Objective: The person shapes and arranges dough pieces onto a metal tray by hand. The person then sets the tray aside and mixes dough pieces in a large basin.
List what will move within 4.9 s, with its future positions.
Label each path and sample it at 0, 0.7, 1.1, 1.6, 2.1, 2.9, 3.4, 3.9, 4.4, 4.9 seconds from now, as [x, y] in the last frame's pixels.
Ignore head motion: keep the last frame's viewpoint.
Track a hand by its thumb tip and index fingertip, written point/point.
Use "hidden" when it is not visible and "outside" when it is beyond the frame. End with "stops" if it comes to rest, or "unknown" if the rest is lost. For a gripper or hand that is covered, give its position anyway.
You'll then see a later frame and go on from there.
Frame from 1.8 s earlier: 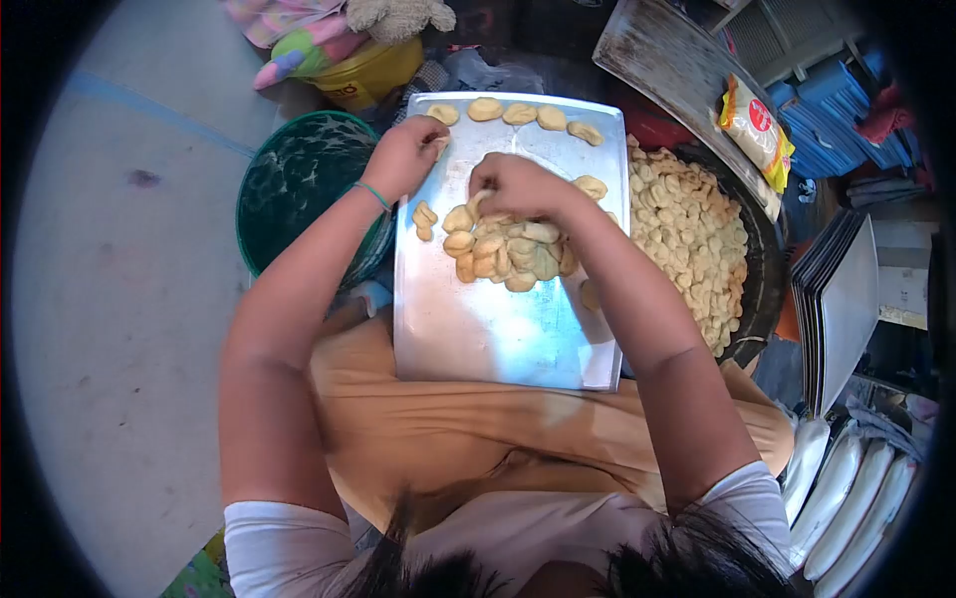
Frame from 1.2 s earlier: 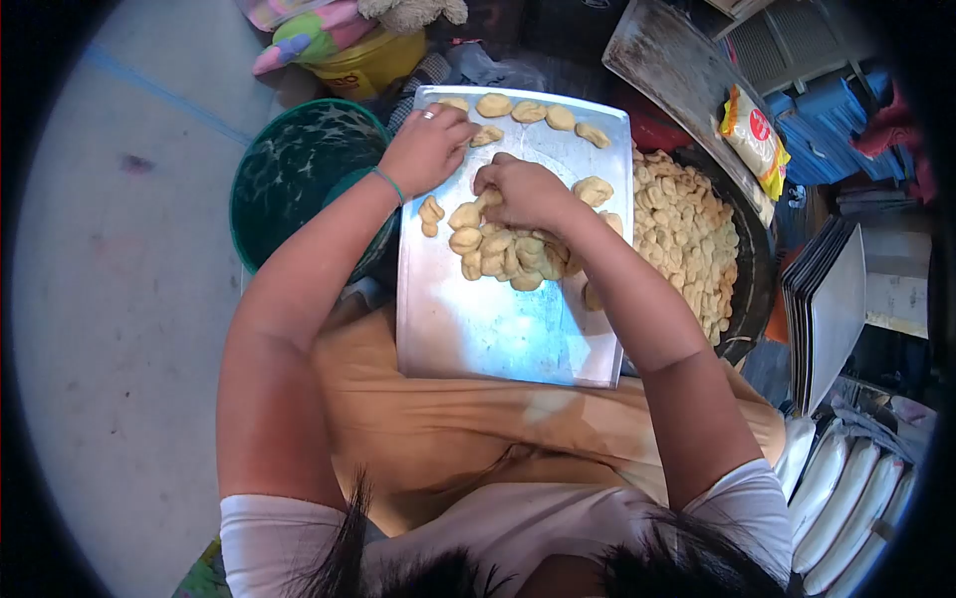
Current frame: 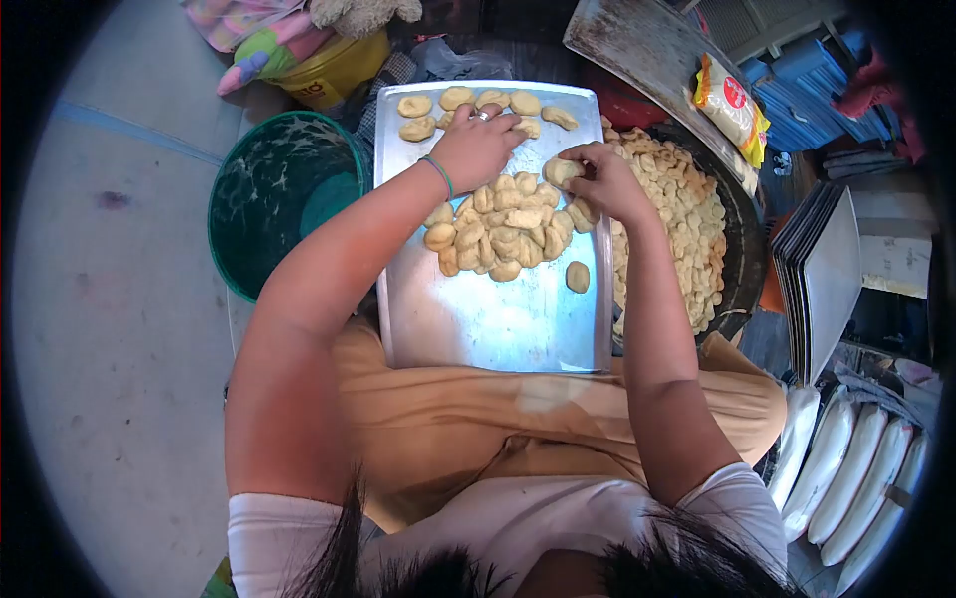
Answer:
oval dough piece: hidden [456, 153] [424, 160] [417, 155] stops
left hand: [507, 156]/[524, 136] [451, 165]/[468, 149] [412, 167]/[427, 150] [410, 159]/[419, 144] [459, 172]/[468, 155] [500, 170]/[513, 160] [404, 225]/[416, 193] [417, 192]/[412, 170] [447, 193]/[456, 176] [477, 200]/[501, 182]
right hand: [567, 182]/[566, 157] [561, 144]/[564, 134] [444, 215]/[442, 201] [477, 195]/[481, 185] [512, 156]/[525, 137] [561, 161]/[567, 158] [558, 169]/[570, 153] [452, 178]/[460, 164] [518, 176]/[518, 162] [544, 185]/[548, 172]

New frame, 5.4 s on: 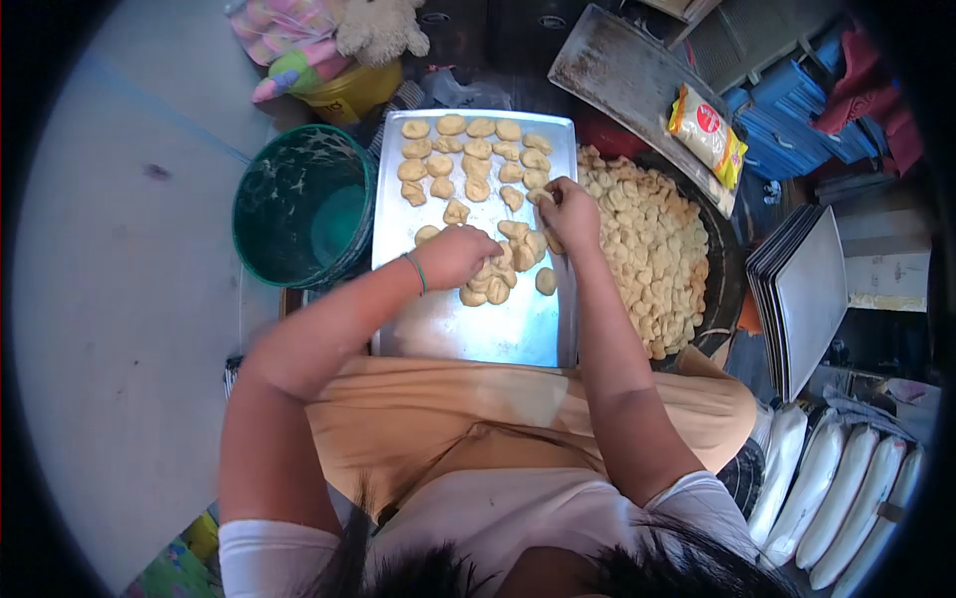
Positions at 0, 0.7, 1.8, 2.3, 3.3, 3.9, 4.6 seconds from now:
left hand: [479, 262]/[496, 254] [421, 264]/[428, 244] [440, 248]/[455, 234] [436, 248]/[450, 233] [403, 220]/[412, 205] [406, 217]/[414, 196] [406, 215]/[406, 198]
right hand: [540, 200]/[551, 191] [537, 135]/[541, 123] [537, 192]/[544, 179] [517, 193]/[517, 179] [449, 195]/[448, 178] [451, 189]/[445, 177] [452, 238]/[454, 229]

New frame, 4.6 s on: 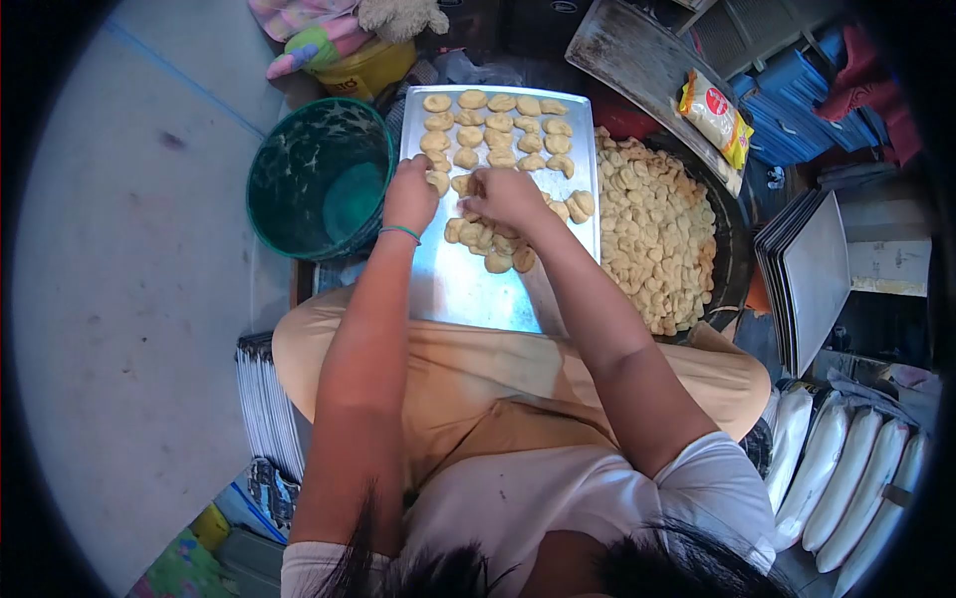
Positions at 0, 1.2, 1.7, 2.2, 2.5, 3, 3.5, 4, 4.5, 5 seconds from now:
oval dough piece: hidden [573, 201] [565, 196] [562, 184] stops
left hand: [431, 184]/[430, 168] [526, 184]/[526, 172] [546, 232]/[543, 226] [546, 207]/[557, 192] [493, 219]/[505, 198] [443, 229]/[431, 223] [461, 213]/[469, 200] [498, 219]/[504, 209] [519, 220]/[527, 214] [512, 234]/[513, 224]
right hand: [477, 206]/[478, 198] [576, 210]/[576, 191] [574, 210]/[573, 193] [609, 200]/[611, 190] [574, 234]/[568, 217] [492, 222]/[494, 207] [501, 219]/[502, 200] [542, 210]/[548, 192] [552, 235]/[556, 223] [572, 227]/[571, 212]

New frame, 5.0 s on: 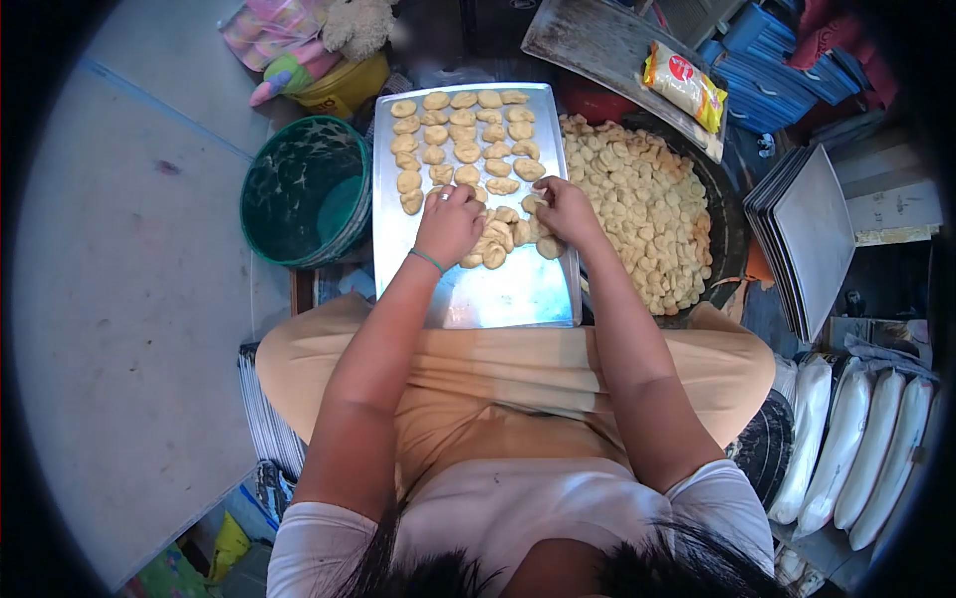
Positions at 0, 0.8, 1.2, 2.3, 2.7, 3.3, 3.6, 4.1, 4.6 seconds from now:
left hand: [481, 220]/[482, 211] [430, 209]/[435, 202] [436, 199]/[437, 190] [438, 194]/[441, 188] [477, 203]/[478, 193] [499, 199]/[499, 180] [461, 211]/[461, 198] [418, 242]/[415, 230] [425, 229]/[425, 213]
right hand: [543, 207]/[540, 193] [533, 203]/[528, 191] [480, 177]/[467, 166] [499, 158]/[492, 149] [512, 183]/[503, 175] [535, 190]/[541, 182] [532, 202]/[540, 186] [463, 211]/[467, 200] [473, 214]/[470, 205]

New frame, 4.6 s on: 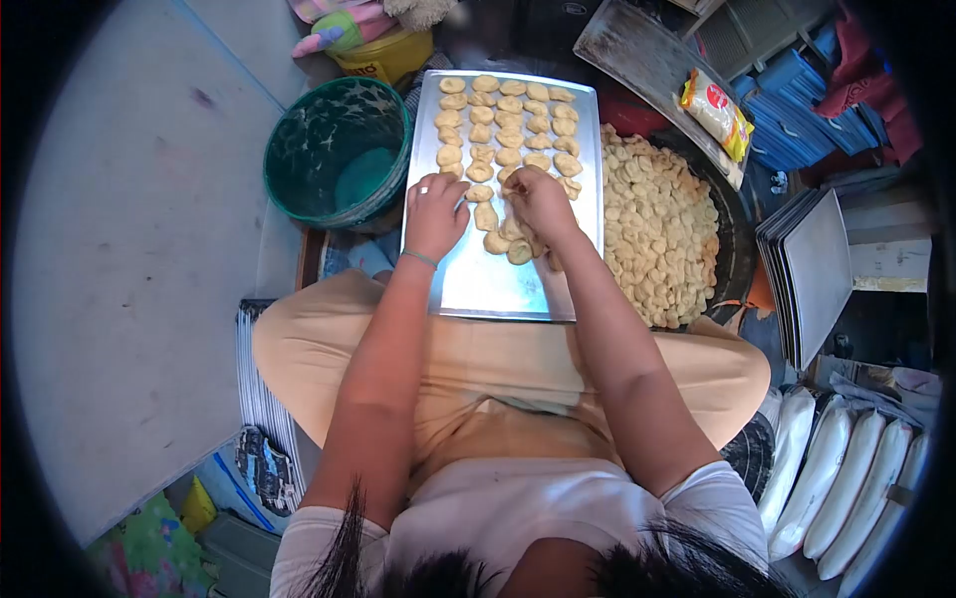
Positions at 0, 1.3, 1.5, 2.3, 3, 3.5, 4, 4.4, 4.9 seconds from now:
oblong dough piece: hidden hidden hidden hidden [491, 248] [435, 210] [450, 215] [448, 213] [438, 214]
left hand: [463, 204]/[465, 188] [474, 194]/[480, 183] [497, 197]/[507, 181] [558, 214]/[563, 201] [497, 257]/[504, 241] [442, 227]/[446, 206] [443, 223]/[443, 210] [452, 226]/[454, 211] [498, 224]/[502, 214]
right hand: [512, 197]/[510, 188] [547, 200]/[544, 189] [547, 228]/[549, 209] [576, 213]/[583, 200] [552, 245]/[554, 233] [489, 238]/[476, 216] [478, 221]/[481, 206] [509, 233]/[516, 218] [526, 238]/[530, 216]

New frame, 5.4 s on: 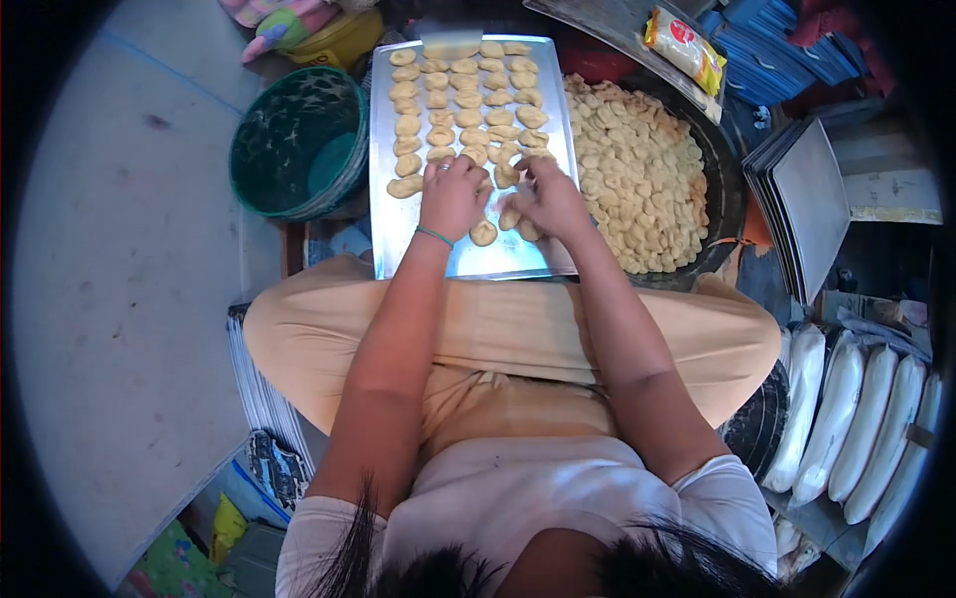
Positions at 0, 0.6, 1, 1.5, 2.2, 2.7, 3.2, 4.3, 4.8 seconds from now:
small round dough piece: hidden hidden [436, 225] [408, 212] stops
round dough piece: hidden hidden hidden hidden [506, 235] [506, 235] [547, 213] hidden [543, 199]
left hand: [484, 188]/[484, 180] [500, 200]/[503, 171] [429, 232]/[433, 216] [412, 218]/[402, 203] [451, 212]/[450, 190] [488, 215]/[493, 195] [505, 208]/[514, 190] [547, 225]/[550, 215] [512, 252]/[511, 228]
right hand: [509, 197]/[518, 173] [547, 194]/[562, 178] [481, 239]/[479, 207] [469, 217]/[465, 196] [489, 215]/[497, 193] [517, 217]/[522, 202] [550, 212]/[553, 200] [677, 522]/[696, 524] [545, 170]/[549, 148]

